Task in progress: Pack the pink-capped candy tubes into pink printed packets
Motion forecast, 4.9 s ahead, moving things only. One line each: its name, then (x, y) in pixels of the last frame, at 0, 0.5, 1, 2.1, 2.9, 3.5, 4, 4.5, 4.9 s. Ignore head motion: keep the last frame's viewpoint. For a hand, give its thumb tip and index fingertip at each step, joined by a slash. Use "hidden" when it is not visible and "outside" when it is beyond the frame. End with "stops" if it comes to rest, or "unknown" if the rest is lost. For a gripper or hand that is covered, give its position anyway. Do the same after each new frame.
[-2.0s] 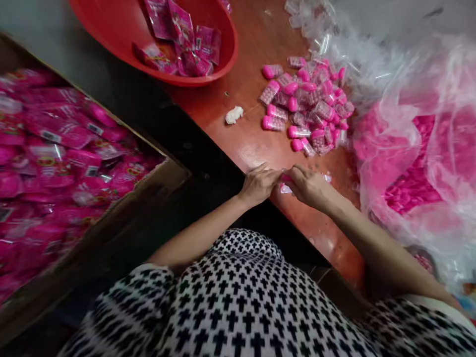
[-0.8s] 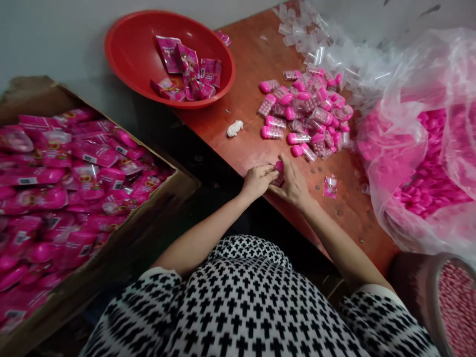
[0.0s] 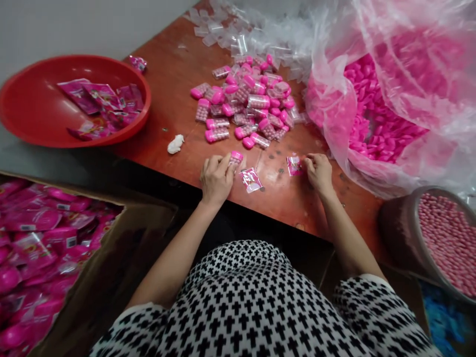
pink-capped candy tube: (235, 162) (234, 163) (234, 163) (229, 158) (225, 196) (230, 195) (225, 197) hidden hidden
pink printed packet: (295, 166) (287, 172) (242, 182) (195, 188) (204, 181) (216, 179) (206, 187) hidden hidden
left hand: (237, 165)/(235, 156) (273, 186)/(271, 177) (244, 188)/(246, 189) (198, 183)/(199, 191) (208, 180)/(212, 183) (227, 186)/(230, 191) (211, 194)/(214, 196) (252, 189)/(249, 176) (251, 185)/(251, 177)
right hand: (306, 159)/(305, 156) (291, 162)/(293, 164) (250, 185)/(250, 174) (225, 158)/(234, 156) (224, 200)/(233, 186) (228, 195)/(239, 183) (228, 192)/(235, 187) (267, 171)/(269, 173) (257, 173)/(260, 169)

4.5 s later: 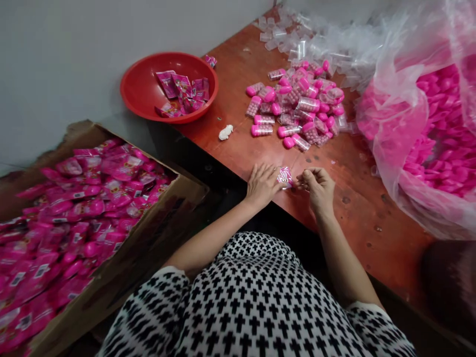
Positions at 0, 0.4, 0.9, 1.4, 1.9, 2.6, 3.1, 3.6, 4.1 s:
pink printed packet: (284, 178) (289, 176) (267, 171) (252, 173) (254, 169) (267, 163) (273, 162) (270, 163) (267, 164)
pink-capped candy tube: (300, 143) (300, 143) (300, 143) (298, 140) (288, 171) (276, 183) (278, 183) (276, 181) (273, 182)
left hand: (286, 185)/(285, 172) (285, 181)/(288, 174) (269, 169)/(267, 175) (258, 168)/(256, 172) (254, 164)/(254, 166) (270, 164)/(270, 169) (281, 170)/(277, 177) (279, 170)/(275, 176) (276, 172)/(273, 178)
right hand: (306, 170)/(306, 173) (294, 171)/(296, 168) (282, 164)/(291, 159) (295, 142)/(300, 142) (290, 174)/(290, 174) (277, 187)/(277, 185) (277, 186)/(278, 185) (274, 186)/(276, 183) (278, 187)/(279, 182)

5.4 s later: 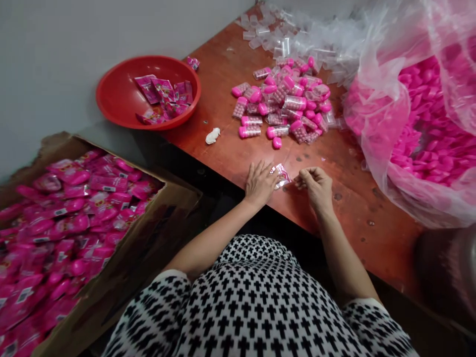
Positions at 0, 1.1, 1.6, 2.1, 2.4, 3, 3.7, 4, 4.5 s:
pink printed packet: (280, 176) (267, 171) (249, 165) (255, 166) (258, 166) (262, 163) (261, 166) (265, 170) (251, 174)
pink-capped candy tube: hidden (298, 127) (274, 177) (272, 181) (270, 181) (271, 181) (270, 181) (270, 185) (261, 183)
left hand: (284, 181)/(286, 173) (267, 170)/(263, 175) (248, 160)/(248, 165) (253, 162)/(252, 169) (255, 161)/(257, 166) (274, 172)/(270, 179) (276, 178)/(271, 184) (274, 181)/(271, 188) (268, 185)/(267, 189)
right hand: (301, 169)/(301, 174) (298, 136)/(304, 132) (275, 183)/(277, 182) (271, 189)/(272, 188) (268, 188)/(270, 187) (268, 189)/(271, 187) (268, 189)/(270, 189) (268, 189)/(269, 189) (265, 185)/(270, 186)

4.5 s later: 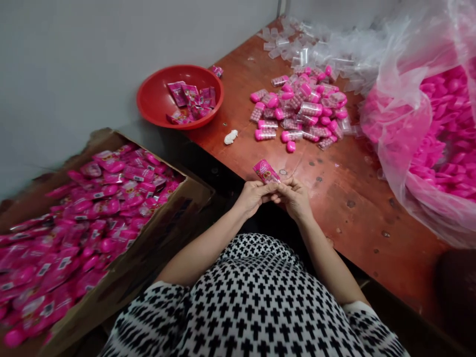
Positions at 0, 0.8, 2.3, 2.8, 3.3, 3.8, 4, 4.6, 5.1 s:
pink printed packet: hidden hidden hidden hidden (209, 112) (215, 129) (214, 133) (219, 141) (163, 131)
left hand: (280, 185)/(279, 190) (131, 177)/(131, 178) (185, 97)/(182, 104) (189, 105)/(190, 109) (200, 94)/(201, 101) (206, 113)/(208, 110) (211, 119)/(211, 122) (215, 128)/(213, 131) (146, 123)/(145, 129)
right hand: (278, 185)/(282, 186) (259, 171)/(266, 172) (258, 173)/(260, 178) (257, 174)/(259, 179) (219, 110)/(227, 107) (215, 122)/(221, 128) (221, 129)/(223, 126) (224, 149)/(228, 152) (219, 149)/(221, 155)

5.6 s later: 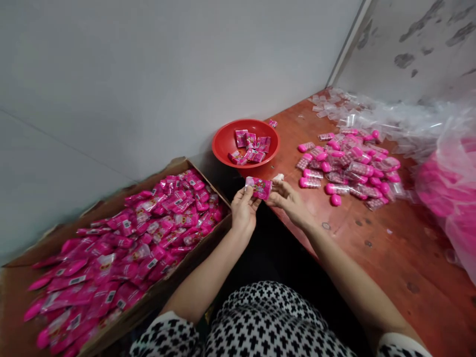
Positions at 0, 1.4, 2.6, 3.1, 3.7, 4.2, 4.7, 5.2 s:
pink printed packet: (258, 188) (305, 213) (310, 227) (308, 232) (291, 211) (295, 209) (301, 209) (312, 211)
pink-capped candy tube: hidden (338, 189) (338, 189) (338, 189) (338, 190) (320, 230) stops
left hand: (253, 185)/(250, 188) (283, 189)/(281, 183) (314, 221)/(311, 219) (314, 225)/(304, 228) (296, 209)/(292, 212) (299, 205)/(297, 208) (307, 209)/(303, 213) (323, 218)/(315, 217)
right hand: (270, 189)/(272, 180) (317, 205)/(314, 202) (321, 217)/(322, 210) (347, 192)/(344, 193) (342, 194)/(347, 189) (321, 240)/(322, 233) (316, 240)/(320, 234) (316, 238)/(320, 232)

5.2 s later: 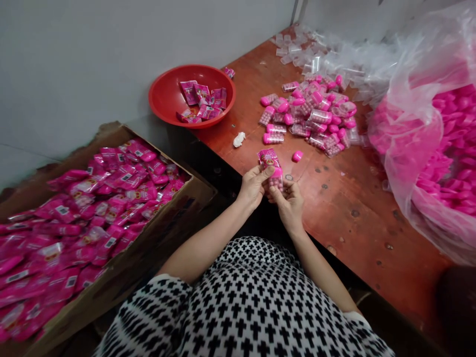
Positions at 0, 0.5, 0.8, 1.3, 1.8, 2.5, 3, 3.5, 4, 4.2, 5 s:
pink printed packet: (269, 163) (272, 162) (272, 161) (272, 167) (269, 167) (274, 171) (276, 171) (268, 171) (268, 171) (268, 174) (262, 185)
pink-capped candy tube: (276, 178) (277, 179) (278, 179) (278, 182) (276, 185) (278, 187) (279, 186) (273, 187) (273, 187) (272, 187) (269, 193)
left hand: (277, 166)/(272, 169) (283, 169)/(276, 175) (284, 170)/(277, 176) (284, 174)/(280, 180) (282, 175)/(277, 178) (285, 181)/(282, 185) (281, 179)/(280, 188) (274, 177)/(271, 183) (274, 179)/(271, 184) (274, 185)/(272, 191) (268, 191)/(269, 193)
right hand: (272, 188)/(279, 182) (275, 187)/(279, 182) (276, 186)/(279, 182) (276, 188)/(279, 186) (275, 191)/(278, 187) (275, 193)/(277, 191) (277, 190)/(281, 188) (271, 192)/(279, 191) (270, 194)/(277, 193) (271, 194)/(277, 194) (266, 198)/(272, 197)

